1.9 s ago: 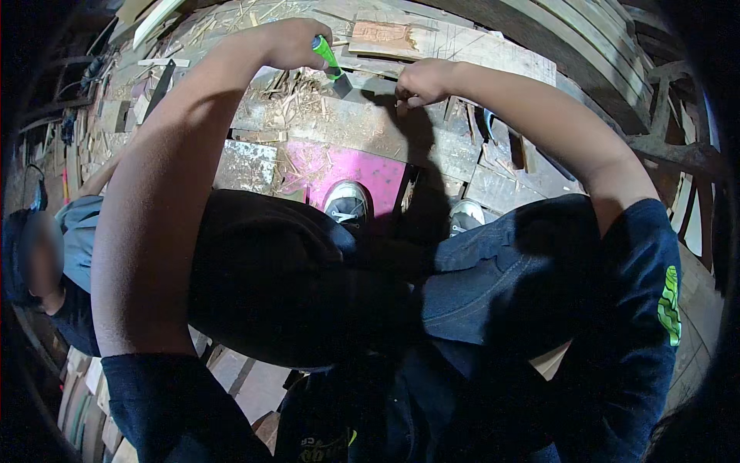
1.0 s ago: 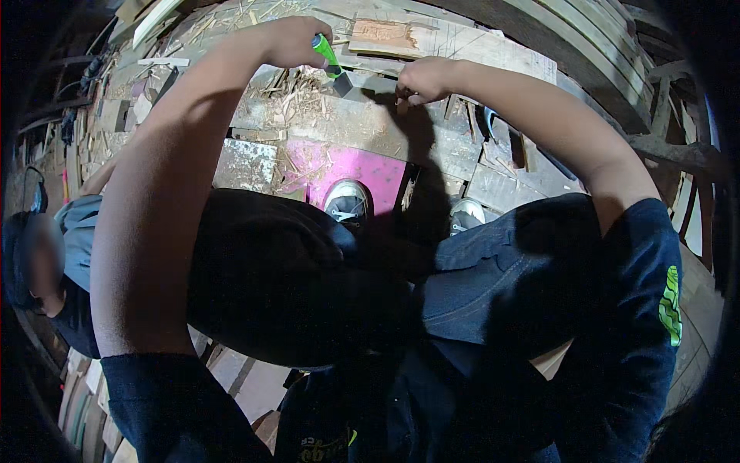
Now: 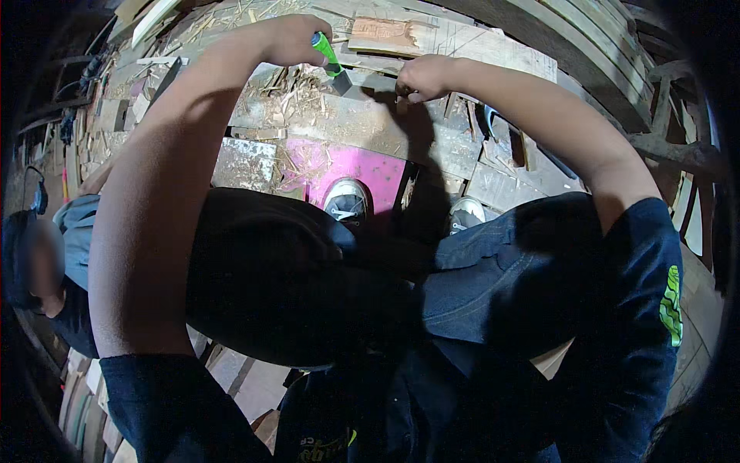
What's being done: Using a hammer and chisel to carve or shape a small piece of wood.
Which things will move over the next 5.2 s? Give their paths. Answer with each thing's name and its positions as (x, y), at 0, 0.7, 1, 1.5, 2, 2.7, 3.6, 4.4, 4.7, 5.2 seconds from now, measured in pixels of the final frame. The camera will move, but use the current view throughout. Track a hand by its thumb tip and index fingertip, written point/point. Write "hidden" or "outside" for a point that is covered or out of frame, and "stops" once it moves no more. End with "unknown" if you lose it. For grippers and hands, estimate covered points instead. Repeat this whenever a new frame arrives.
green-handled chisel: (331, 61) (330, 62) (330, 62) (330, 62) (331, 61) (331, 62) (331, 62) (370, 56) stops
left hand: (323, 63)/(326, 39) (320, 60)/(326, 37) (320, 61)/(325, 37) (320, 60)/(326, 38) (320, 59)/(327, 37) (323, 63)/(327, 39) (322, 61)/(327, 39) (362, 34)/(355, 34) (362, 17)/(350, 20) (368, 21)/(351, 23)

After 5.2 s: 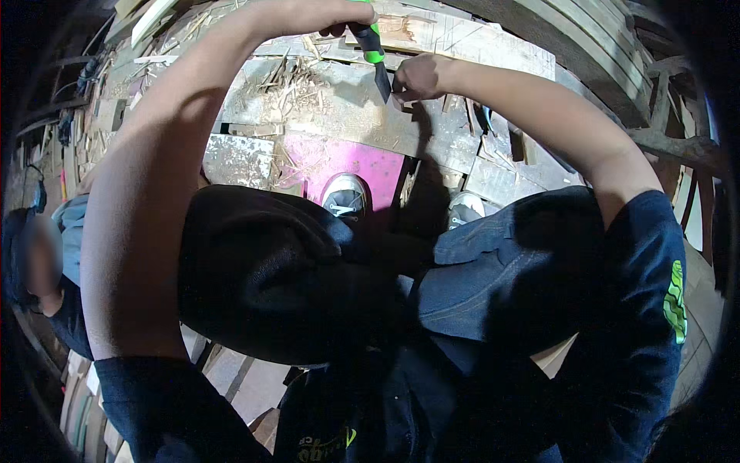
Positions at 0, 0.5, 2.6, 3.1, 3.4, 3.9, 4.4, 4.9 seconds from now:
green-handled chisel: (372, 51) (375, 48) hidden hidden hidden (318, 76) (301, 78) (306, 82)
right hand: (400, 102)/(408, 92) (402, 97)/(407, 91) (475, 106)/(477, 96) unknown

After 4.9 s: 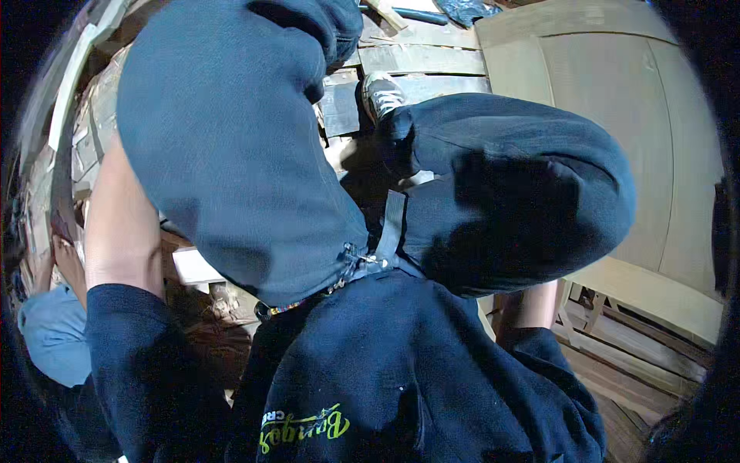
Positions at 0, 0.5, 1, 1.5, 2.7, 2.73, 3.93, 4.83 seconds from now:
green-handled chisel: (193, 62) (198, 61) (204, 59) (158, 40) (306, 1) outside outside (548, 55)
small thin wood strip: hidden hidden hidden (549, 104) outside outside (454, 164) (457, 164)
left hand: (193, 45)/(184, 45) (198, 48)/(192, 47) (196, 51)/(192, 48) (151, 35)/(141, 38) outside outside unknown
right hand: (545, 140)/(534, 130) (549, 176)/(533, 161) (539, 140)/(529, 130) (533, 105)/(525, 90) outside/(425, 1) (436, 6)/(438, 9) (445, 163)/(451, 167) (435, 229)/(449, 221)

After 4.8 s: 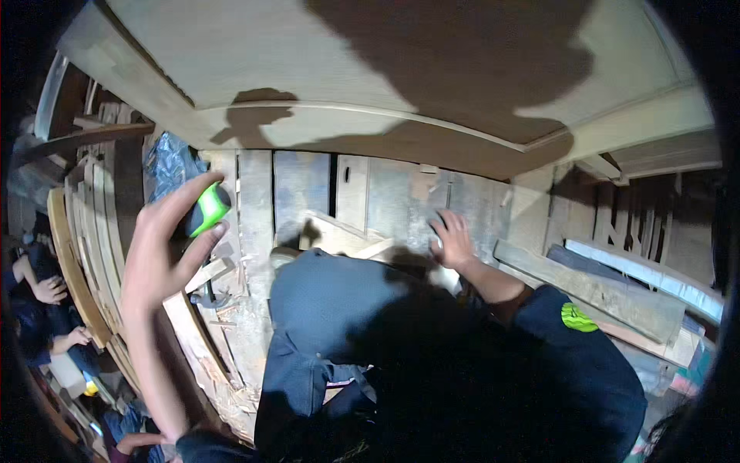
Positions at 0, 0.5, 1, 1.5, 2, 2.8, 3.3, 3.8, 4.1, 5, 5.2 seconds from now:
green-handled chisel: (208, 210) (259, 143) (206, 348) outside outside outside outside outside (417, 398) (378, 254) (383, 256)
claw hammer: (208, 289) (208, 289) (208, 289) (208, 289) (208, 289) (208, 289) (208, 289) (208, 289) (208, 289) (208, 289) (202, 319)
small thin wood strip: (372, 249) (372, 249) (372, 249) (372, 249) (372, 249) (362, 221) (338, 227) (340, 263) stops
left hand: (211, 229)/(209, 175) (265, 164)/(269, 123) (222, 366)/(210, 317) outside outside outside outside outside/(252, 461) (425, 393)/(406, 395) (221, 275)/(226, 277) (216, 275)/(220, 277)
right hand: (436, 242)/(434, 221) (442, 240)/(438, 221) (431, 210)/(428, 195) (476, 205)/(444, 201) (475, 226)/(467, 209) (370, 230)/(364, 219) (341, 221)/(335, 202) (344, 278)/(327, 240) (394, 370)/(363, 330) (370, 248)/(376, 251) (372, 247)/(373, 248)

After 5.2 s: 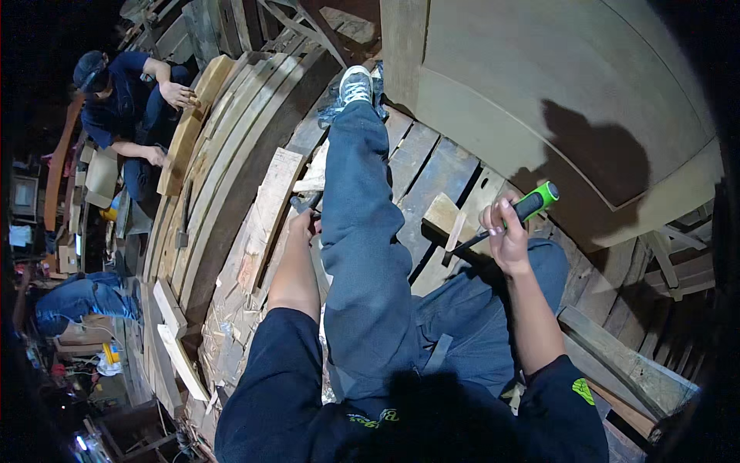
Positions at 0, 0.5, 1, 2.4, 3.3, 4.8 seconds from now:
green-handled chisel: (511, 215) (507, 220) (505, 214) (529, 216) (482, 213) (480, 217)
claw hammer: (310, 206) (331, 218) (340, 240) hidden (264, 374) (401, 319)
left hand: (324, 210)/(327, 214) (350, 217)/(351, 218) (356, 226)/(356, 228) (321, 286)/(314, 274) (225, 324)/(242, 324) (418, 257)/(419, 269)
right hand: (509, 201)/(506, 207) (501, 205)/(500, 214) (496, 197)/(494, 200) (527, 196)/(523, 204) (461, 203)/(472, 205) (471, 207)/(476, 203)

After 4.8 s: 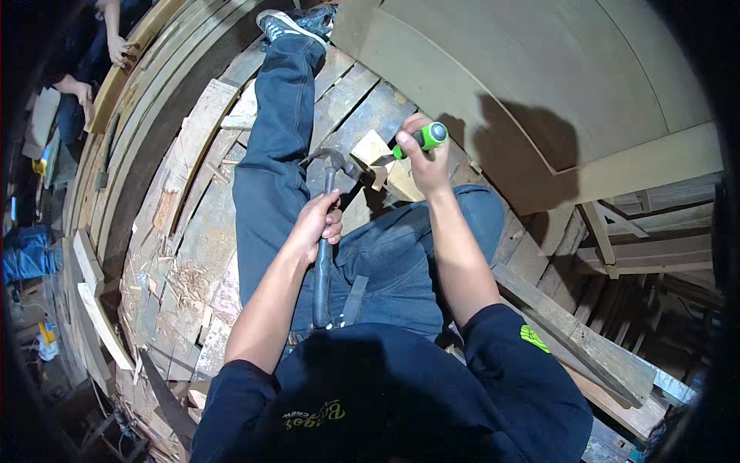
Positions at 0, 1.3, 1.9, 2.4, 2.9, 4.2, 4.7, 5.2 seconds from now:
green-handled chisel: (410, 147) (425, 159) (424, 157) (423, 157) (415, 141) (386, 143) (385, 142) (391, 143)
claw hammer: (326, 226) (325, 223) (324, 222) (324, 222) (323, 221) (349, 179) (341, 178) (352, 182)
left hand: (336, 190)/(337, 204) (338, 186)/(334, 195) (339, 188)/(332, 198) (339, 189)/(337, 196) (337, 188)/(335, 194) (360, 194)/(361, 194) (359, 194)/(356, 198) (366, 198)/(360, 215)
right hand: (401, 135)/(407, 133) (435, 133)/(442, 140) (431, 134)/(435, 140) (427, 134)/(430, 141) (392, 126)/(401, 132) (360, 139)/(368, 140) (360, 140)/(367, 142) (364, 147)/(367, 139)

